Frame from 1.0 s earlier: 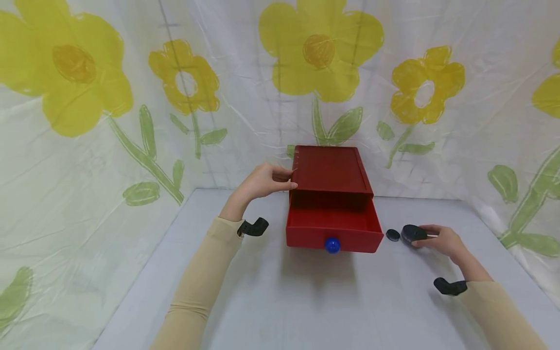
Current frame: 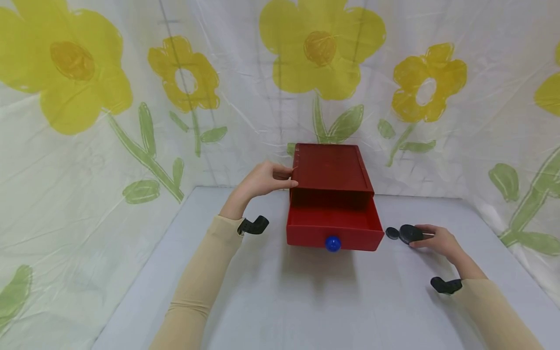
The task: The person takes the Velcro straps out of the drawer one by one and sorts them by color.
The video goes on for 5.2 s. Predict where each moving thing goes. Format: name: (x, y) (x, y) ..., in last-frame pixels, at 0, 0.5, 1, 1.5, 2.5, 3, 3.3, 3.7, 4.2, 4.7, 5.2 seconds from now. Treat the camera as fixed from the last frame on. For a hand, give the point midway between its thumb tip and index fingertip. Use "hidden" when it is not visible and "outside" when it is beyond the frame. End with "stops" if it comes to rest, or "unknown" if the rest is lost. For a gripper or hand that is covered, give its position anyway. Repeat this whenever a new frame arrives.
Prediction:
right hand: (410, 237) (414, 234) (421, 227) (410, 219) (378, 199) (351, 199) (336, 204) (326, 213) (337, 214) (333, 244) (332, 246)

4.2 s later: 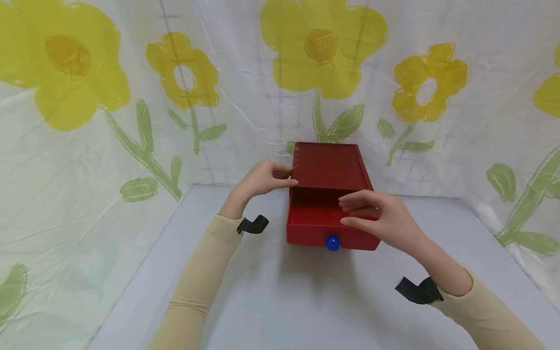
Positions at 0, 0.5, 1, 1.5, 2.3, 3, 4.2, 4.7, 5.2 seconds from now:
top red drawer with blue knob: (333, 224) (333, 224) (333, 223) (334, 222) (334, 216) (331, 204) (330, 199) stops
right hand: (338, 213) (334, 243) (333, 246) (333, 243) (333, 236) (328, 217) (329, 210) (327, 227) (322, 231)

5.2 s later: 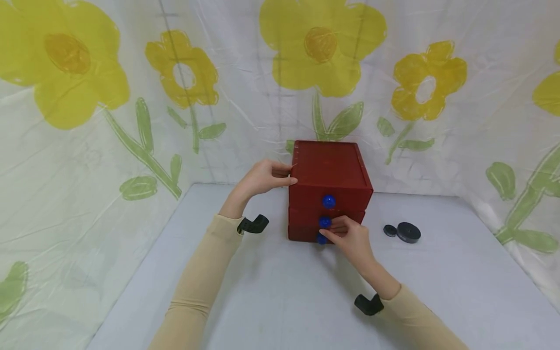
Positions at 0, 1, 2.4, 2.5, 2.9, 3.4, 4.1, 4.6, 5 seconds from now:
middle red drawer with blue knob: (326, 220) (326, 220) (328, 231) (328, 232) (328, 235) (329, 241) stops
right hand: (321, 229) (321, 228) (325, 253) (325, 254) (324, 259) (325, 267) (325, 269) (336, 260) (340, 238)

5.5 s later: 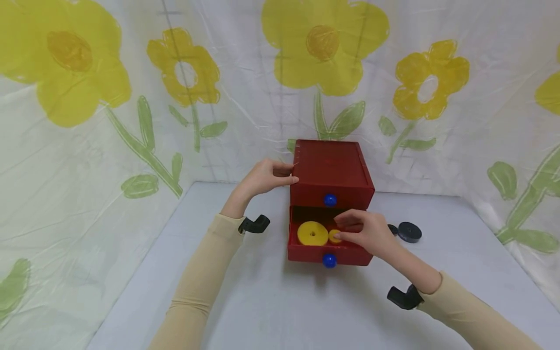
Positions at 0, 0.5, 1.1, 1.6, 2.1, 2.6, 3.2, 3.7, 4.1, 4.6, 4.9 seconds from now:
small yellow Velcro roll: (335, 236) (335, 236) (335, 236) (335, 236) (336, 237) (342, 232) (354, 230) (367, 228) (382, 226) (391, 231) (392, 235)
right hand: (332, 228) (328, 231) (329, 234) (331, 236) (330, 237) (337, 233) (348, 229) (361, 226) (376, 226) (385, 231) (387, 237)

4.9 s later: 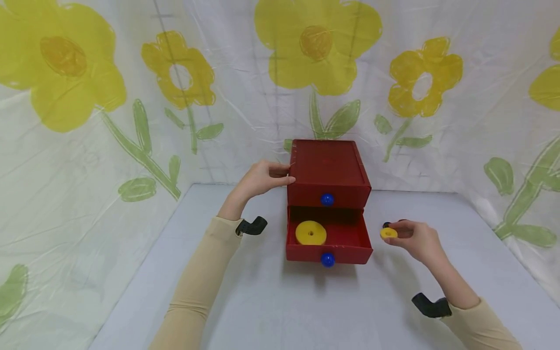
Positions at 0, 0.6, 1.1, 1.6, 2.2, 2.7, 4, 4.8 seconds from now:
small yellow Velcro roll: (388, 233) (390, 238) (392, 241) stops
right hand: (384, 235) (386, 239) (388, 242) (389, 244) (390, 244) (393, 242) (358, 223) (327, 225)

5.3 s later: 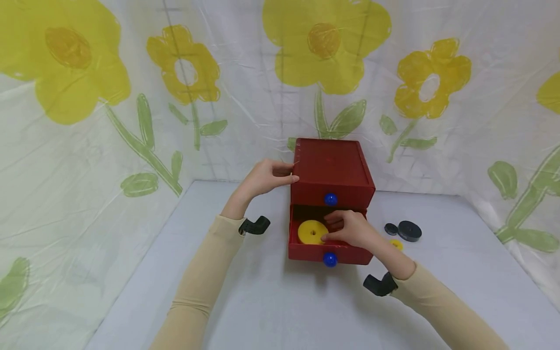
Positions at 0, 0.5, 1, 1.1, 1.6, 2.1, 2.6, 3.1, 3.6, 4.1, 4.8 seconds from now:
large yellow Velcro roll: (313, 232) (313, 232) (312, 233) (312, 233) (315, 230) (323, 228) (335, 225) (352, 222) (364, 222) (377, 222) (396, 222)
right hand: (321, 228) (313, 231) (313, 232) (313, 232) (314, 230) (321, 228) (333, 225) (351, 222) (362, 222) (376, 221) (394, 222)

